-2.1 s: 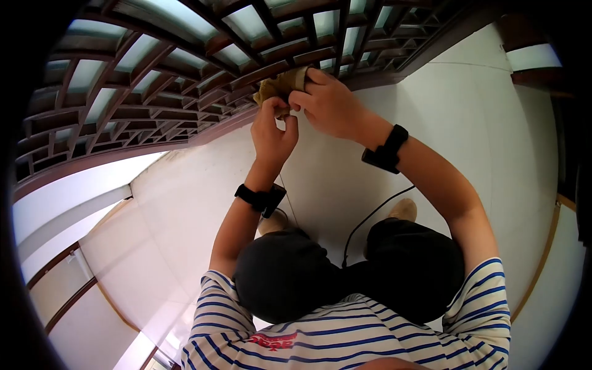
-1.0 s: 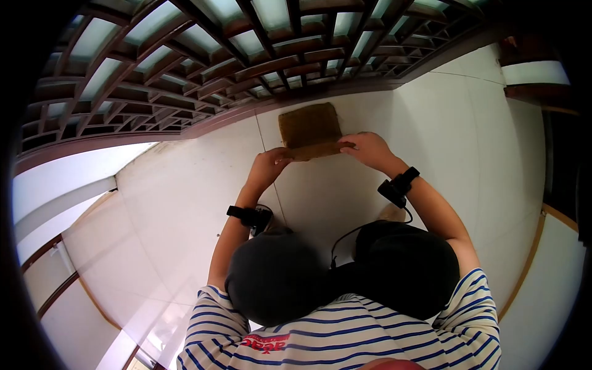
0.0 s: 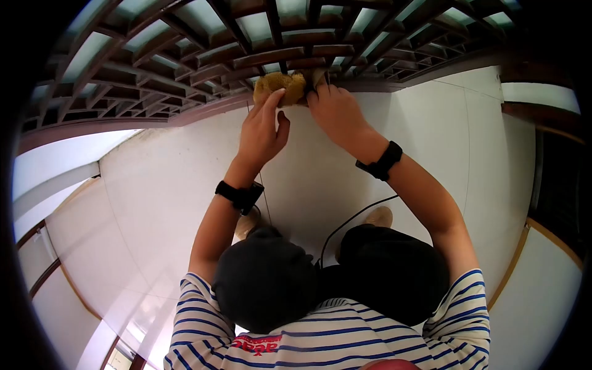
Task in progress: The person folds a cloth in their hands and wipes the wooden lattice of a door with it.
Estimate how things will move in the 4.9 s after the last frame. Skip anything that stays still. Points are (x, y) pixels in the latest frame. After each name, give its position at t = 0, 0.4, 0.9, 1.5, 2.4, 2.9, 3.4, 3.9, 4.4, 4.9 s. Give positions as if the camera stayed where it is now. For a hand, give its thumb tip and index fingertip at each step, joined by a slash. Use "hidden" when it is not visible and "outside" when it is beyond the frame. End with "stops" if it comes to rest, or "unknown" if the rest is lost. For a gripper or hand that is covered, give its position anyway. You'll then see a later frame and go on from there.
mustard-brown cleaning cloth: (289, 87) (289, 88) (309, 110) (309, 84) outside hidden hidden (304, 37) hidden (177, 15)
left hand: (280, 114)/(281, 89) (283, 116)/(283, 91) (285, 128)/(290, 107) (287, 117)/(294, 88) (159, 97)/(36, 118) unknown
right hand: (320, 106)/(318, 100) (318, 106)/(319, 97) (334, 133)/(333, 133) (333, 100)/(333, 98) (393, 75)/(399, 9) unknown

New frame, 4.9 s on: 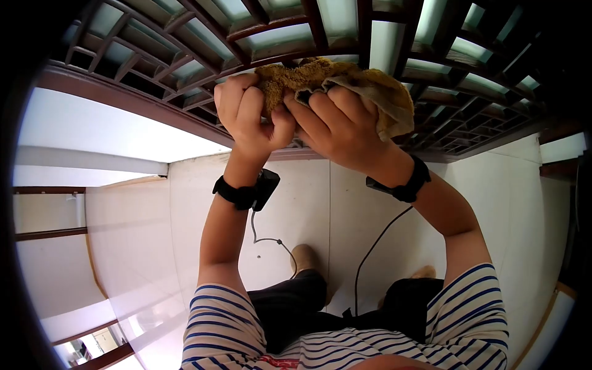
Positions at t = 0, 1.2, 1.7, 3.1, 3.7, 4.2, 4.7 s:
mustard-brown cleaning cloth: (328, 79) (307, 79) (305, 77) (301, 104) (469, 85) (492, 54) (472, 81)
left hand: (275, 97)/(264, 94) (273, 41)/(258, 47) (270, 67)/(279, 40) (241, 82)/(265, 54) (402, 46)/(457, 40) (463, 50)/(472, 38) (457, 83)/(462, 78)
right hand: (298, 116)/(286, 98) (330, 118)/(308, 90) (332, 116)/(311, 91) (340, 151)/(324, 121) (433, 116)/(483, 93) (441, 86)/(453, 45) (419, 104)/(430, 77)

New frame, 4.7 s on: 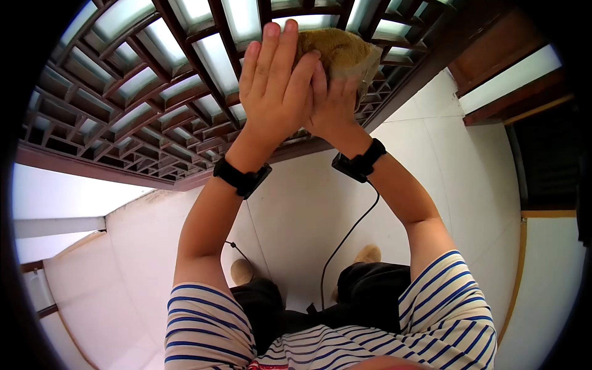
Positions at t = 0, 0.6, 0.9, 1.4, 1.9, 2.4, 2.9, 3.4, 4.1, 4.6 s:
mustard-brown cleaning cloth: (333, 55) (328, 107) (303, 118) (290, 131) (296, 130) (296, 129) (294, 130) (216, 137) (232, 108) (250, 146)
left hand: (307, 62)/(310, 56) (303, 115)/(309, 110) (283, 151)/(304, 138) (219, 329)/(217, 325) (241, 337)/(240, 336) (241, 338)/(242, 337) (242, 342)/(244, 342) (186, 249)/(178, 231) (245, 142)/(219, 115) (261, 192)/(250, 161)
right hand: (294, 96)/(295, 67) (294, 136)/(297, 114) (294, 144)/(291, 124) (300, 148)/(291, 131) (300, 144)/(293, 130) (301, 145)/(294, 130) (299, 147)/(291, 131) (241, 151)/(221, 111) (241, 129)/(223, 112) (268, 155)/(251, 146)

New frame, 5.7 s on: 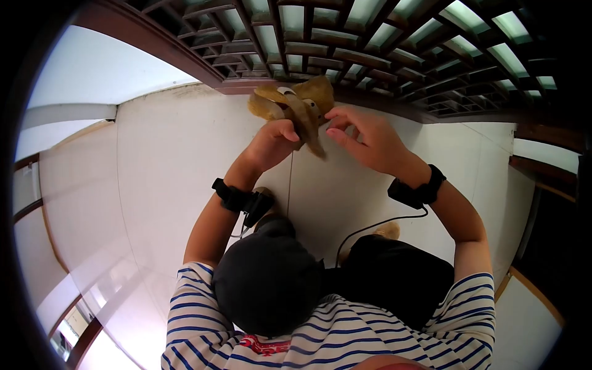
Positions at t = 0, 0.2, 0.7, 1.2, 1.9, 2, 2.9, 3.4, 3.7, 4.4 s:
mustard-brown cleaning cloth: (296, 106) (316, 114) (300, 101) (312, 74) (315, 77) (314, 75) (292, 53) (294, 56) (293, 51) (263, 49)
left hand: (295, 135)/(302, 128) (301, 149)/(309, 151) (222, 130)/(239, 107) (304, 75)/(305, 50) (298, 68)/(282, 75) (299, 75)/(284, 76) (303, 69)/(303, 47) (306, 76)/(305, 57) (298, 72)/(299, 57) (249, 55)/(244, 31)
right hand: (329, 134)/(330, 120) (317, 137)/(335, 132) (391, 82)/(380, 93) (362, 90)/(362, 91) (342, 123)/(352, 122) (343, 121)/(353, 121) (319, 83)/(324, 67) (318, 86)/(323, 72) (321, 84)/(326, 74) (323, 83)/(328, 74)

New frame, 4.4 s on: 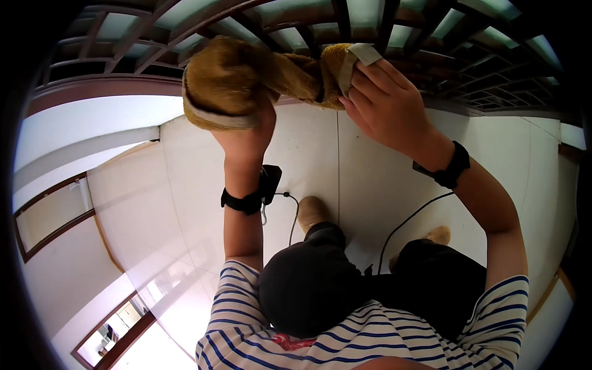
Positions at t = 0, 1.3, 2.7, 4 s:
mustard-brown cleaning cloth: (273, 76) (290, 101) (325, 110) (312, 90)
left hand: (260, 85)/(246, 64) (267, 120)/(269, 97) (312, 146)/(314, 131) (314, 122)/(310, 122)
right hand: (348, 98)/(351, 88) (353, 95)/(351, 88) (363, 120)/(363, 113) (324, 98)/(325, 88)

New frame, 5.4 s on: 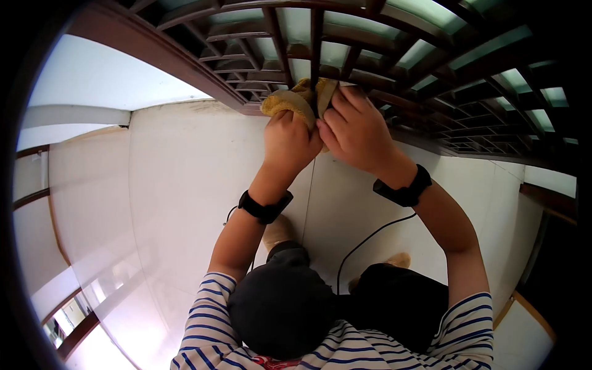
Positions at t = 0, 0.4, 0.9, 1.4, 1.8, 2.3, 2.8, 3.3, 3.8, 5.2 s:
mustard-brown cleaning cloth: (303, 98) (317, 101) (347, 126) (349, 102) (349, 106) (358, 111) (354, 104) (359, 114) (371, 130) (381, 147)
left hand: (316, 123)/(306, 126) (306, 118)/(298, 120) (315, 135)/(310, 133) (345, 132)/(341, 124) (334, 126)/(329, 122) (334, 124)/(330, 120) (340, 126)/(345, 115) (331, 127)/(325, 126) (331, 133)/(335, 124) (350, 161)/(348, 156)
right hand: (321, 125)/(330, 116) (342, 133)/(349, 122) (376, 153)/(386, 147) (361, 137)/(370, 129) (379, 133)/(387, 126) (397, 134)/(404, 131) (358, 138)/(367, 128) (396, 135)/(403, 130) (405, 176)/(411, 178) (415, 165)/(420, 171)

